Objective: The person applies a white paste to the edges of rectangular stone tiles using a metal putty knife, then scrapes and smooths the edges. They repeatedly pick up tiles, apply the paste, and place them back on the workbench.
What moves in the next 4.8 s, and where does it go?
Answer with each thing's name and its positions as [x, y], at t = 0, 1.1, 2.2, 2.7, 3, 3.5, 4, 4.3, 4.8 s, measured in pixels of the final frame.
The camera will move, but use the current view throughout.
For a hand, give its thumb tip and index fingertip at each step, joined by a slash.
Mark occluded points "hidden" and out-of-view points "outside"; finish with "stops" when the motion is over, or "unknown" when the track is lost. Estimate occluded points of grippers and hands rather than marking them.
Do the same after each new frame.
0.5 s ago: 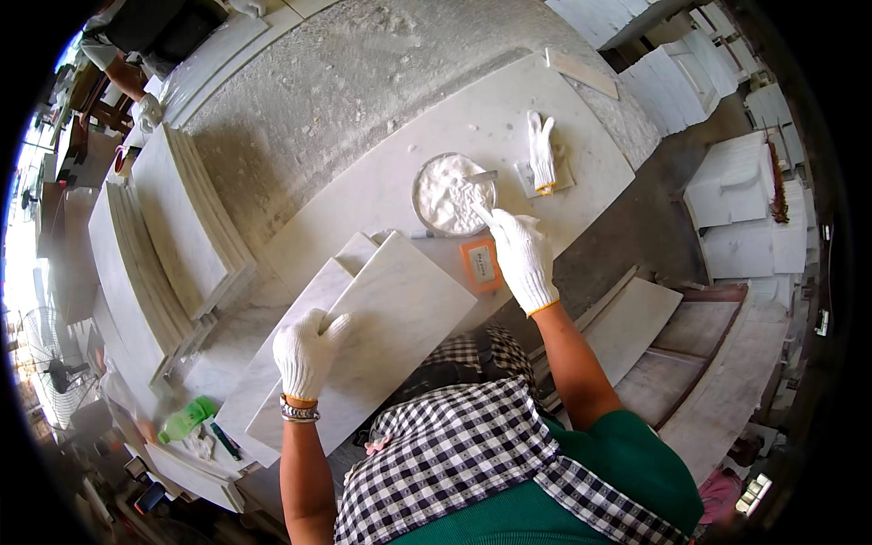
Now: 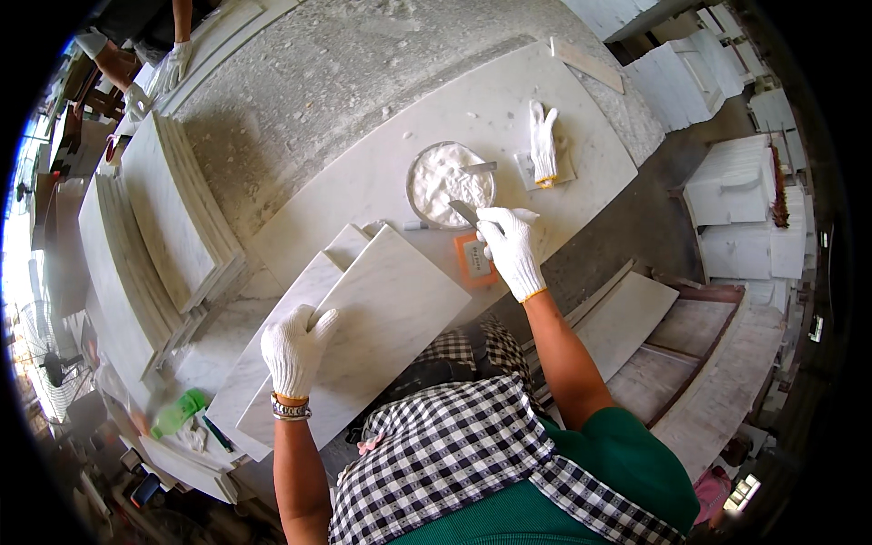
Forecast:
metal putty knife: [467, 214] [425, 223] [466, 217] [466, 214] [447, 218] [425, 223] [420, 236] [421, 235] [461, 223]
left hand: [338, 314]/[317, 325] [348, 311]/[320, 329] [347, 333]/[319, 330] stops
right hand: [481, 219]/[475, 211] [454, 232]/[448, 220] [480, 224]/[475, 214] [479, 219]/[473, 210] [473, 229]/[465, 218] [454, 235]/[447, 219] [450, 245]/[439, 233] [450, 242]/[439, 232] [482, 231]/[476, 222]

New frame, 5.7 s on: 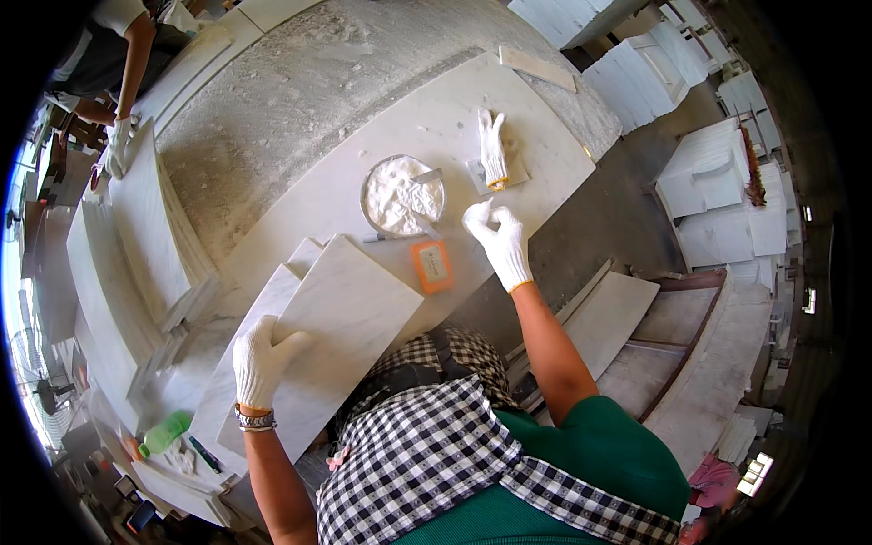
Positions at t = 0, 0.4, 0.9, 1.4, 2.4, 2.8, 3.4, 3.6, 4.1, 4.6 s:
small white squeeze bottle: [477, 215] [465, 206] [440, 206] [415, 222] [380, 231] [376, 232] [377, 228] [377, 227] [474, 201] [482, 204]
right hand: [466, 216]/[478, 206] [466, 209]/[467, 190] [450, 210]/[437, 182] [420, 234]/[415, 207] [400, 236]/[382, 215] [397, 237]/[380, 215] [399, 232]/[379, 215] [397, 232]/[380, 212] [472, 202]/[475, 192] [459, 236]/[471, 220]

